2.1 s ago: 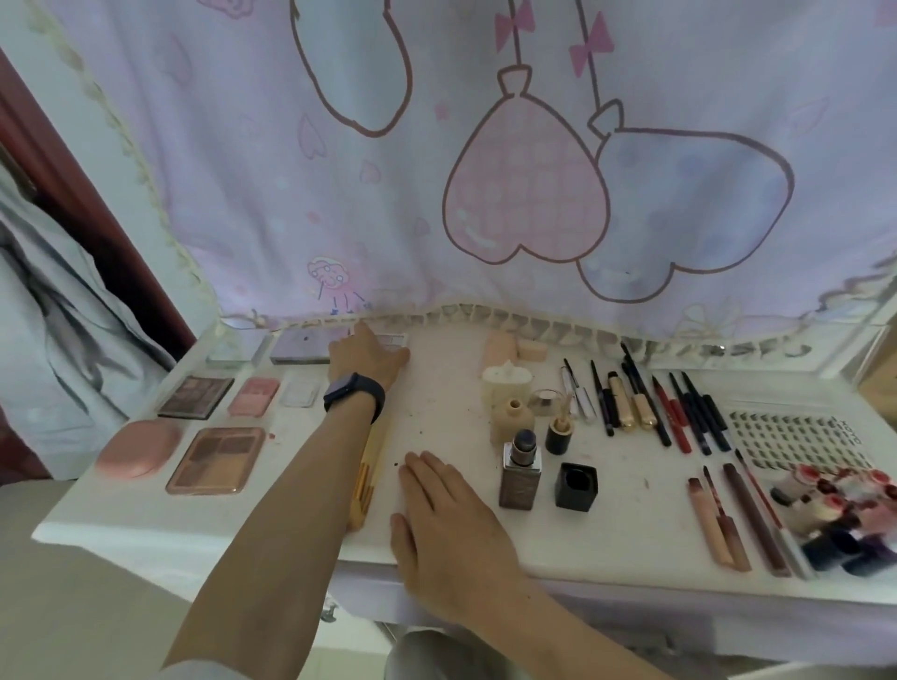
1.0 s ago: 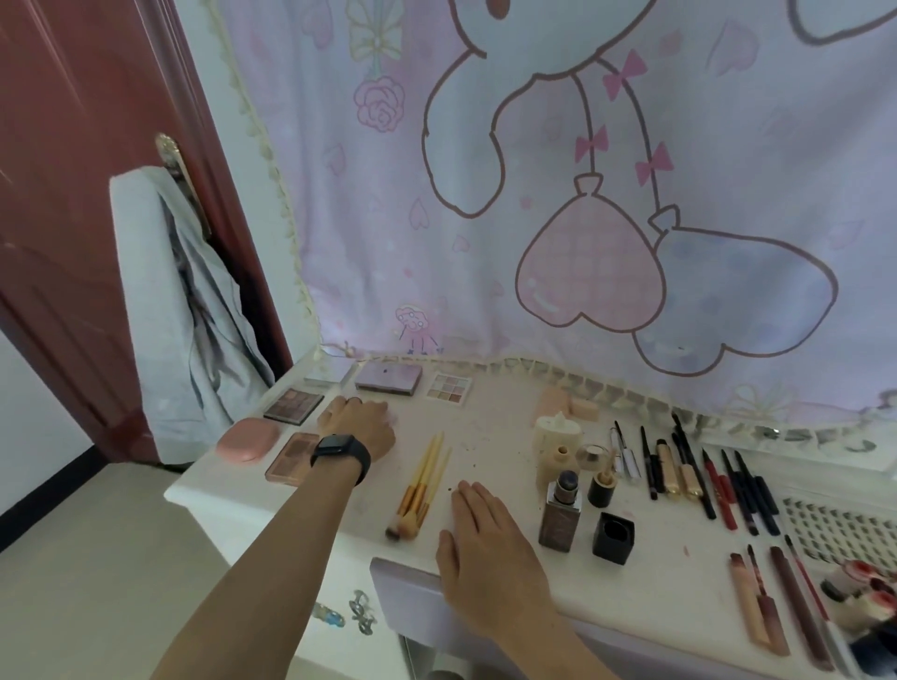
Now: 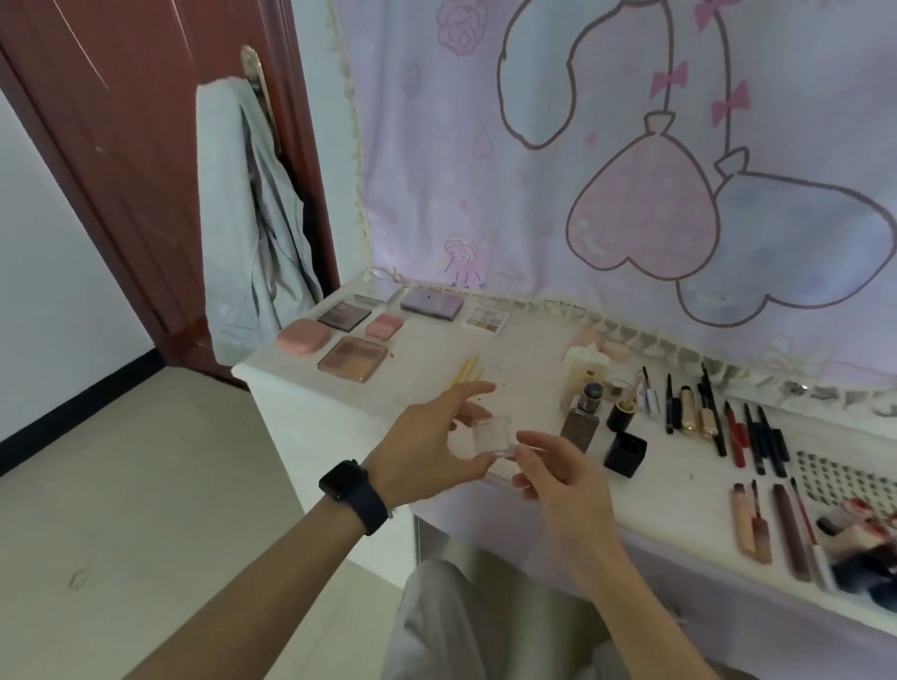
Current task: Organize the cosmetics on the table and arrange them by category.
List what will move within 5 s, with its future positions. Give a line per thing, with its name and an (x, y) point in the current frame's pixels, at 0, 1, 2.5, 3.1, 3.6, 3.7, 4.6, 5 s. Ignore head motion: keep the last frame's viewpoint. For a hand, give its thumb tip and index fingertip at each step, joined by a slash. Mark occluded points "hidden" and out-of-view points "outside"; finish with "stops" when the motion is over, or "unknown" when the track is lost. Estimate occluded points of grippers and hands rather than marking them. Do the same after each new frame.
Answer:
small clear square compact: (493, 436) (653, 565) (438, 337) (455, 341) (467, 344) stops
lavender mirrored powder palette: (432, 303) (432, 303) (432, 303) (432, 303) (432, 303) (432, 303) (440, 280) (459, 292)
left hand: (498, 459)/(494, 385) (658, 591)/(660, 527) (450, 340)/(429, 317) (480, 342)/(468, 346) (462, 332)/(453, 322) (446, 319)/(440, 305) (468, 280)/(421, 274) (466, 300)/(450, 274)
right hand: (519, 446)/(514, 437) (670, 558)/(650, 534) (466, 447)/(485, 416) (465, 453)/(479, 425) (476, 430)/(478, 415) (475, 430)/(477, 415) (475, 430)/(476, 414) (491, 411)/(484, 396)

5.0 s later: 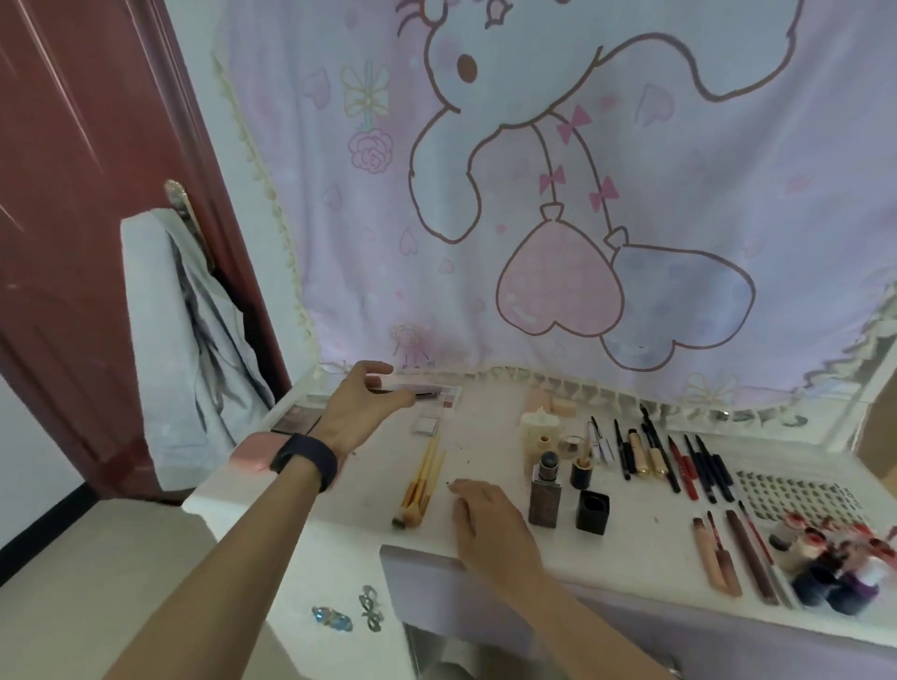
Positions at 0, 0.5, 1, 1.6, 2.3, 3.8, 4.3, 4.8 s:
lavender mirrored powder palette: (408, 386) (519, 558) (591, 608) (614, 623) (604, 627) (435, 565) (436, 538) (433, 533)
left hand: (415, 395)/(396, 370) (537, 593)/(521, 489) outside/(579, 535) outside/(604, 542) (600, 607)/(580, 532) (424, 556)/(409, 502) (441, 607)/(416, 496) (443, 588)/(428, 498)
right hand: (459, 496)/(449, 481) (530, 569)/(511, 569) (608, 624)/(580, 617) (611, 636)/(585, 590) (607, 630)/(582, 571) (467, 529)/(454, 556) (456, 524)/(434, 545) (449, 503)/(427, 532)

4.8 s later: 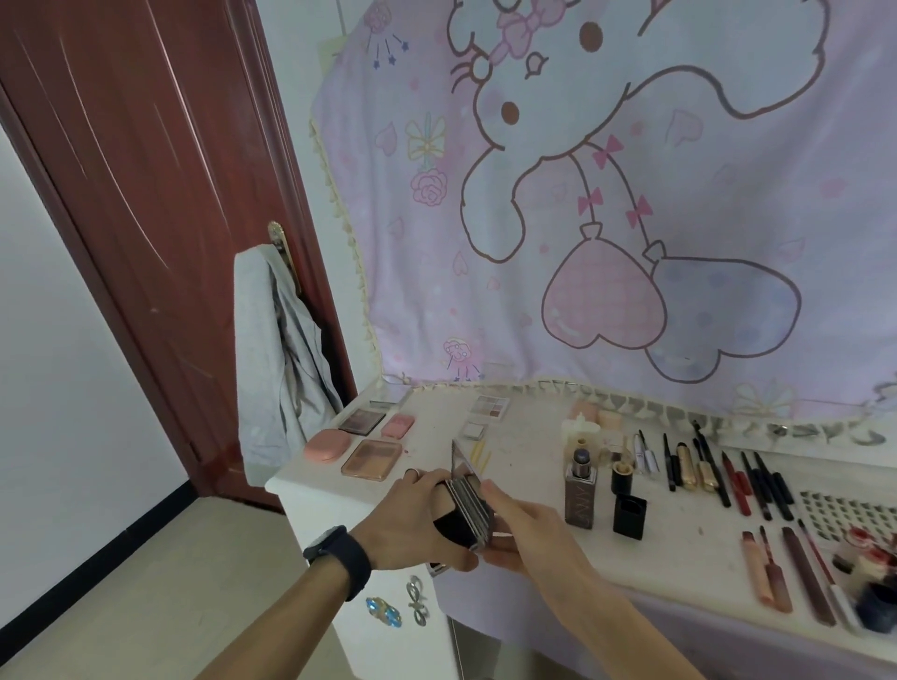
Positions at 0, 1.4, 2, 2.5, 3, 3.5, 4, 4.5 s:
lavender mirrored powder palette: (465, 505) (444, 378) (450, 380) (445, 389) stops
small pink blush compact: (398, 426) (398, 426) (398, 426) (401, 422) (404, 418) (423, 392) (503, 537) (610, 605)
left hand: (474, 559)/(466, 482) (467, 397)/(433, 395) (470, 398)/(434, 390) (418, 406)/(404, 399) (402, 419)/(403, 431) (425, 385)/(411, 395) (503, 554)/(485, 508) (619, 619)/(595, 564)
right hand: (480, 480)/(461, 506) (495, 500)/(507, 476) (495, 512)/(506, 502) (497, 507)/(508, 493) (492, 496)/(502, 461) (496, 495)/(505, 464) (541, 518)/(519, 523) (631, 634)/(603, 624)

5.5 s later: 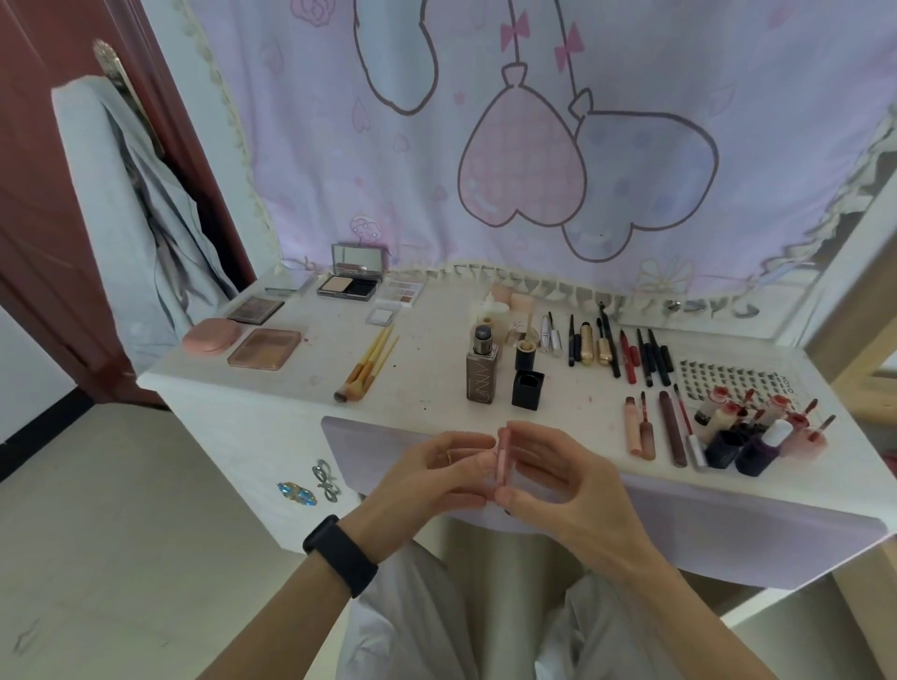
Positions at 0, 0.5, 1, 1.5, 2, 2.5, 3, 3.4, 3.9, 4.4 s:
small pink blush compact: (503, 458) (490, 471) (483, 471) (482, 472) (484, 480) (485, 470) (443, 434) (429, 416) (406, 421) (301, 330)
left hand: (501, 458)/(499, 442) (495, 492)/(498, 443) (494, 490)/(489, 442) (497, 500)/(482, 433) (492, 506)/(489, 442) (496, 496)/(488, 433) (450, 457)/(443, 395) (431, 438)/(441, 381) (410, 433)/(414, 382) (316, 343)/(302, 365)
right hand: (497, 493)/(507, 424) (492, 475)/(489, 445) (491, 483)/(484, 450) (494, 488)/(479, 427) (492, 466)/(479, 446) (500, 453)/(479, 441) (474, 415)/(460, 414) (457, 381)/(437, 379) (432, 393)/(416, 383) (389, 388)/(396, 356)

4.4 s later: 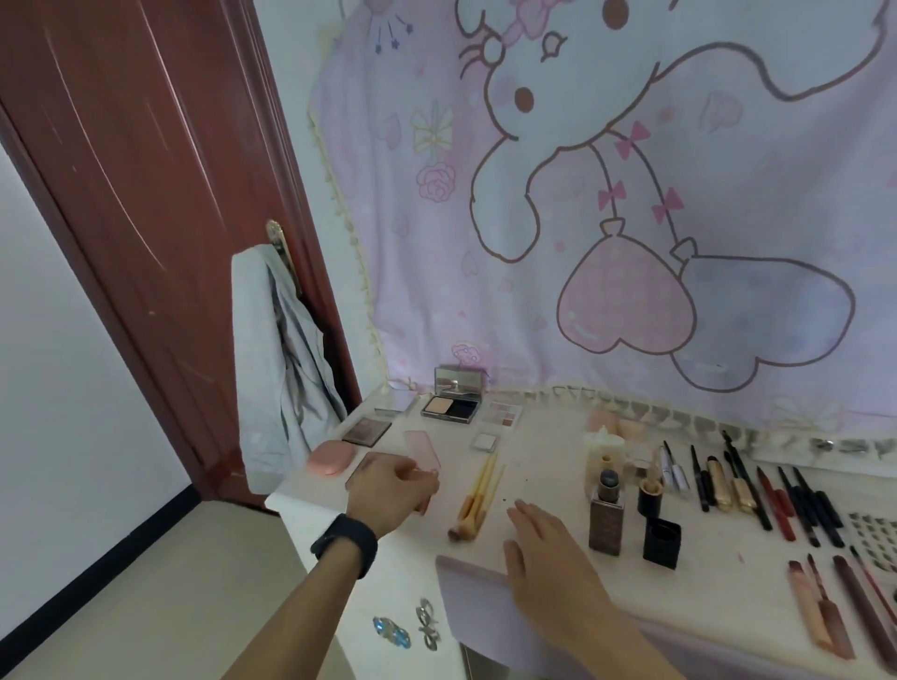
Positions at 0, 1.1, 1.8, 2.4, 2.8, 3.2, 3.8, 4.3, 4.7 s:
small pink blush compact: (422, 465) (446, 421) (445, 438) stops
peach contour palette with clear lid: (364, 465) (364, 465) (364, 465) (380, 466) (428, 476) (540, 591) (618, 636) (645, 671) outside
left hand: (435, 478)/(421, 499) (454, 434)/(440, 439) (405, 463)/(370, 458) (404, 458)/(369, 467) (442, 495)/(407, 465) (547, 645)/(525, 536) outside/(601, 582) outside/(639, 604) outside/(620, 608)
right hand: (508, 531)/(510, 492) (506, 547)/(521, 535) (505, 522)/(517, 483) (504, 523)/(516, 486) (514, 520)/(509, 492) (576, 573)/(567, 563) outside/(609, 669) outside/(637, 660) outside/(630, 634)

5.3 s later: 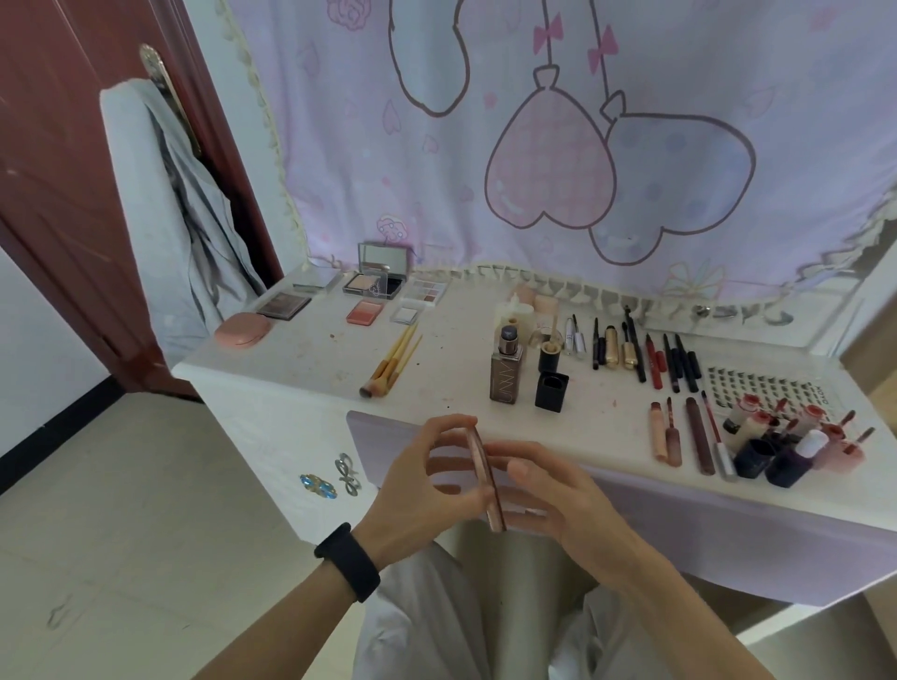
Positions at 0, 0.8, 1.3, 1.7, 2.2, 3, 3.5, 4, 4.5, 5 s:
peach contour palette with clear lid: (485, 480) (458, 448) (408, 422) (403, 424) (404, 417) (300, 347) (338, 338) (338, 337) (336, 336) (324, 342)
left hand: (496, 492)/(480, 419) (439, 439)/(453, 405) (391, 411)/(391, 391) (399, 465)/(395, 388) (407, 461)/(401, 379) (330, 363)/(296, 342) (358, 353)/(322, 342) (350, 364)/(314, 335) (345, 359)/(314, 335) (270, 335)/(241, 312)
right hand: (501, 464)/(485, 445) (481, 457)/(472, 440) (450, 430)/(450, 412) (430, 424)/(429, 410) (421, 418)/(413, 408) (420, 391)/(431, 360) (424, 410)/(438, 408) (424, 409)/(437, 405) (419, 398)/(430, 363) (392, 408)/(426, 358)

